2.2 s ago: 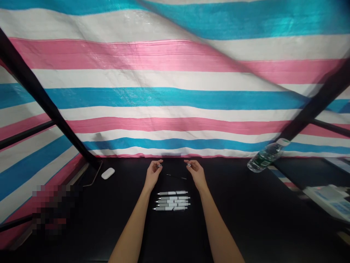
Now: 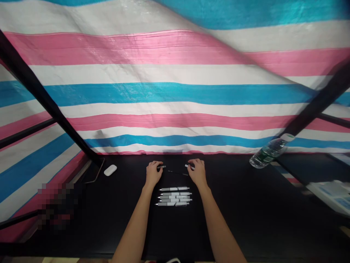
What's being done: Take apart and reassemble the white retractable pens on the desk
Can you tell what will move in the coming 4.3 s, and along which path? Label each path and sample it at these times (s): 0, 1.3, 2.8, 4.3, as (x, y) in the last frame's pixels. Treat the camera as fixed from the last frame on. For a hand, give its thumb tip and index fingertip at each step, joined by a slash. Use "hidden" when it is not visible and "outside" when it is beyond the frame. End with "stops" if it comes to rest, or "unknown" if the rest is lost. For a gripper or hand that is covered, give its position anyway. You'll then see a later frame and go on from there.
thin pen ink refill: (178, 172) (177, 163) (176, 162) (181, 159)
left hand: (162, 167)/(164, 163) (169, 163)/(168, 162) (166, 162)/(165, 161) (160, 166)/(161, 163)
right hand: (189, 166)/(187, 163) (184, 162)/(182, 161) (187, 160)/(185, 159) (190, 158)/(188, 158)

